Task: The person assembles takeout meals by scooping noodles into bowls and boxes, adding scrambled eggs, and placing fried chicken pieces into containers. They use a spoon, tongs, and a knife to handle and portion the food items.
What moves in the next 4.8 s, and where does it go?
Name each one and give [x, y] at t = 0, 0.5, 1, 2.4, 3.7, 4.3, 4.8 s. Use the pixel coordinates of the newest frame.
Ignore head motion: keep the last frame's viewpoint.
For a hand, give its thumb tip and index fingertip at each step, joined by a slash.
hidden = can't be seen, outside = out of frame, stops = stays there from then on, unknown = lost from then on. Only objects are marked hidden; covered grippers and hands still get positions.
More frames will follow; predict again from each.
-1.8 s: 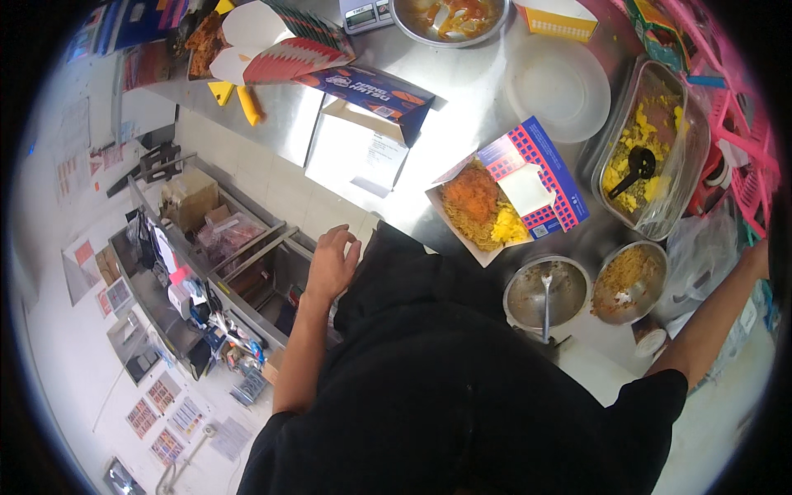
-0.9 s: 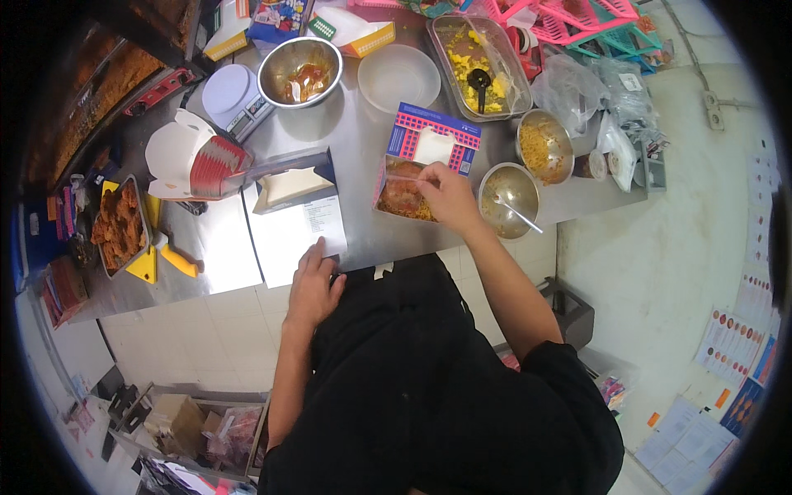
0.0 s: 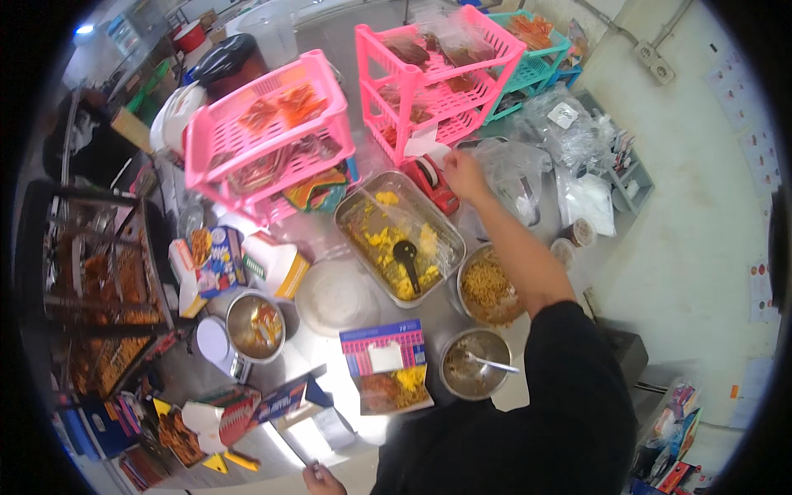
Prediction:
pink and blue takeout box with food: [387, 369] [387, 369] [387, 369] [387, 369] [379, 366] [356, 377] [356, 377]
dark red sauce packet: hidden hidden hidden [402, 362] [374, 401] stops
left hand: [322, 464]/[319, 464] outside outside [339, 439]/[340, 432] [360, 398]/[350, 391] [416, 422]/[418, 423] [469, 373]/[468, 371]
right hand: [448, 165]/[445, 163] [404, 127]/[404, 118] [434, 122]/[438, 114] [418, 347]/[416, 348] [422, 383]/[421, 370] [519, 355]/[522, 350] [502, 351]/[507, 335]

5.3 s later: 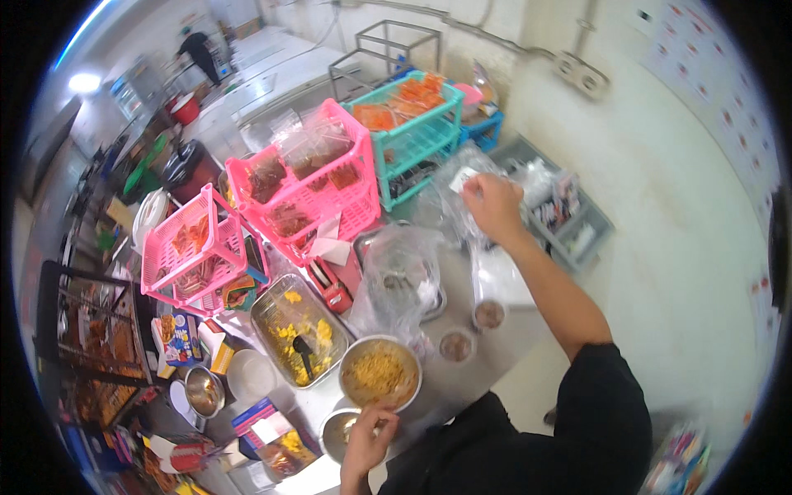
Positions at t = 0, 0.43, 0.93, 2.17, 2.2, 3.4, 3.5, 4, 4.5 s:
left hand: [392, 420]/[392, 416] [422, 419]/[414, 412] [433, 413]/[420, 407] outside outside outside outside outside outside
right hand: [462, 194]/[466, 190] [396, 97]/[402, 95] [394, 78]/[390, 70] outside outside outside outside outside outside

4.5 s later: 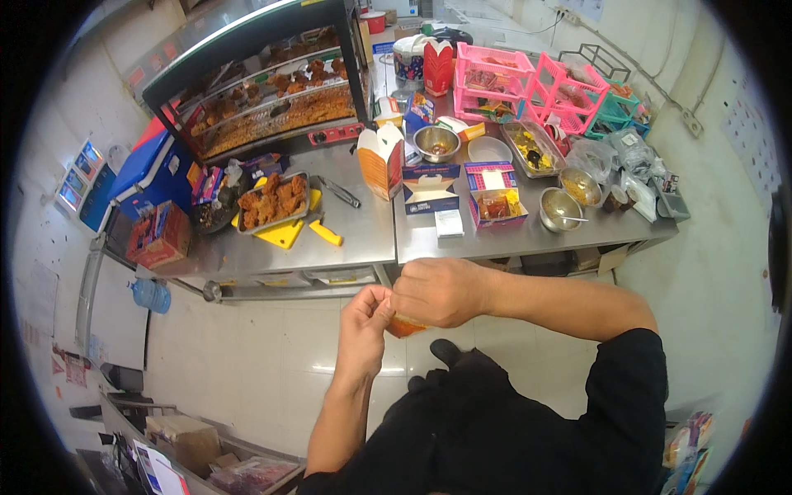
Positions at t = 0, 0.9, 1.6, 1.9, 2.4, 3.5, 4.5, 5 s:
orange sauce packet: [403, 325] [355, 271] [372, 238] [441, 235] [535, 221] [585, 198] [576, 194] [580, 190]
left hand: [389, 294]/[394, 298] [334, 268]/[336, 270] [354, 236]/[357, 237] [425, 221]/[428, 225] [521, 203]/[522, 209] [580, 198]/[578, 200] [574, 196]/[576, 202] [579, 191]/[576, 196]
right hand: [409, 310]/[409, 302] [400, 233]/[401, 233] [403, 232]/[390, 221] [481, 218]/[476, 192] [552, 227]/[550, 222] [591, 203]/[587, 206] [584, 202]/[582, 203] [581, 197]/[572, 194]

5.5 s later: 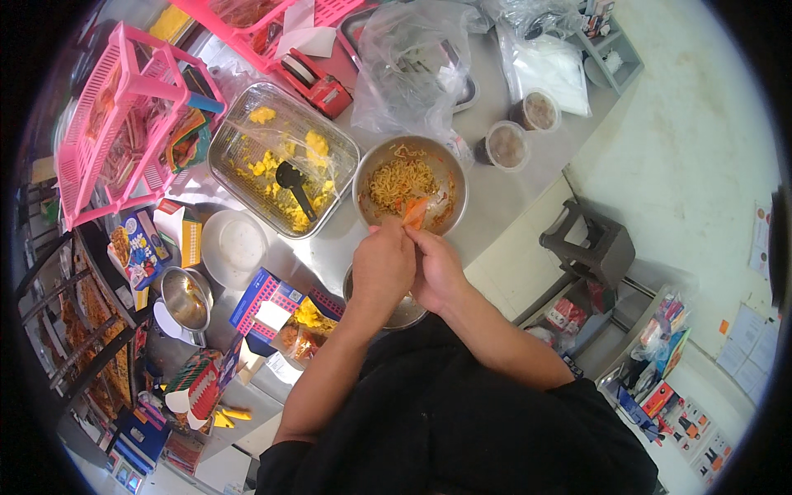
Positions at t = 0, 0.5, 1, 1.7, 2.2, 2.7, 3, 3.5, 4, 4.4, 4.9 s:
orange sauce packet: [415, 213] [401, 205] [420, 200] [431, 199] [438, 170] hidden hidden hidden [489, 140] [448, 176] [428, 106]
left hand: [404, 233]/[398, 235] [423, 238]/[421, 237] [427, 229]/[424, 227] [453, 253]/[445, 250] [428, 344]/[418, 336] [419, 397]/[423, 392] [452, 395]/[457, 387] [455, 424]/[462, 409] [429, 412]/[435, 402] [426, 417]/[428, 408] [446, 402]/[454, 388]
right hand: [408, 227]/[387, 226] [423, 213]/[404, 220] [431, 201]/[419, 207] [444, 201]/[441, 211] [455, 168]/[451, 155] [377, 259]/[372, 246] [369, 306]/[363, 291] [417, 210]/[413, 185] [500, 126]/[499, 117] [464, 160]/[460, 153] [426, 107]/[426, 81]

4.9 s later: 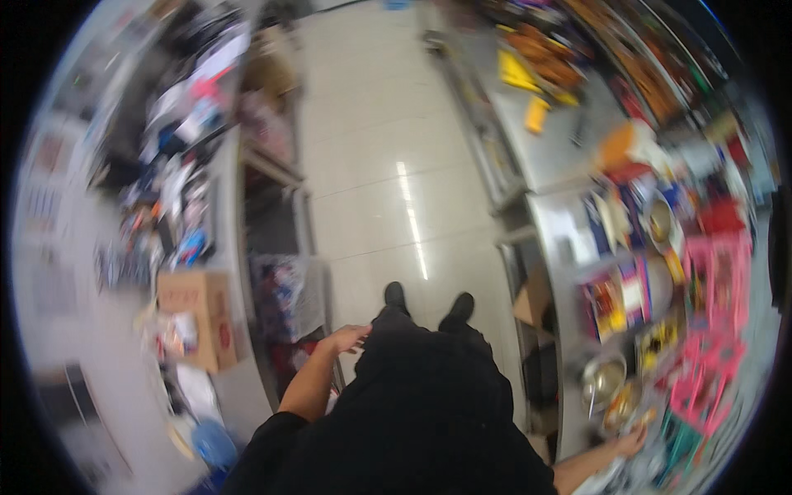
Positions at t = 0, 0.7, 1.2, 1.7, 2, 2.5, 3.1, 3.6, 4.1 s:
orange sauce packet: [643, 422] [408, 133] [210, 181] [199, 186] [199, 186] hidden hidden hidden hidden
metal fork: [596, 398] [596, 398] [596, 398] [596, 398] [596, 398] [596, 398] [613, 384] [633, 411] hidden
left hand: [366, 325]/[367, 334] [319, 333]/[330, 339] [323, 314]/[334, 315] [340, 321]/[345, 323] [305, 299]/[313, 305] [415, 271]/[412, 275] [601, 340]/[598, 336] [618, 368]/[617, 361] [620, 372]/[619, 367]
right hand: [644, 422]/[647, 423] [418, 150]/[425, 142] [226, 183]/[226, 180] [269, 184]/[266, 174] [404, 226]/[420, 236] [548, 416]/[539, 416] [604, 384]/[604, 383] [627, 412]/[627, 407] [619, 418]/[617, 414]

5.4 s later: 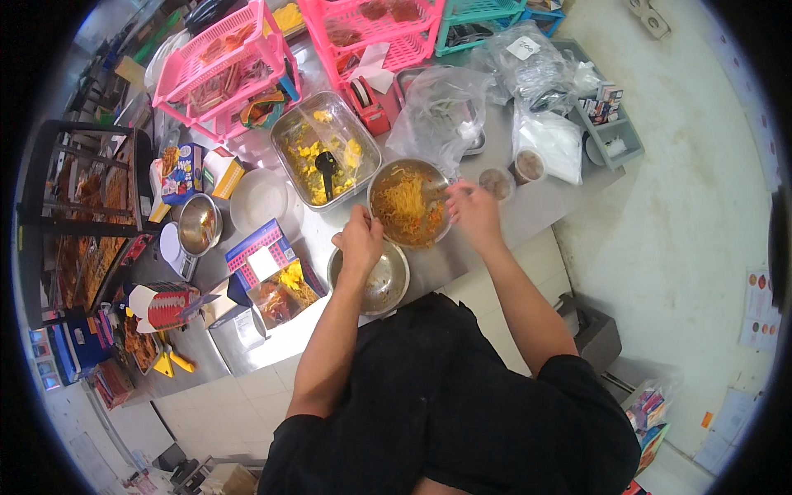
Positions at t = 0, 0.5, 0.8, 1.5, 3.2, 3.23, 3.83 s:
metal fork: [438, 193] [441, 186] [442, 182] [446, 173] [218, 325] [218, 321] [235, 337]
steel bowl of noodles: [411, 203] [411, 203] [411, 203] [413, 203] [174, 332] [174, 330] [182, 339]
dark blue takeout box: [224, 302] [224, 302] [224, 302] [224, 302] [224, 302] [224, 302] [221, 278]
left hand: [374, 221]/[369, 218] [377, 218]/[371, 214] [383, 215]/[375, 208] [392, 210]/[382, 202] [202, 355]/[200, 355] [200, 351]/[198, 351] [213, 356]/[211, 361]
right hand: [455, 192]/[448, 192] [423, 200]/[423, 199] [432, 195]/[432, 194] [446, 173]/[448, 170] [228, 335]/[228, 326] [228, 331]/[227, 322] [239, 289]/[234, 278]

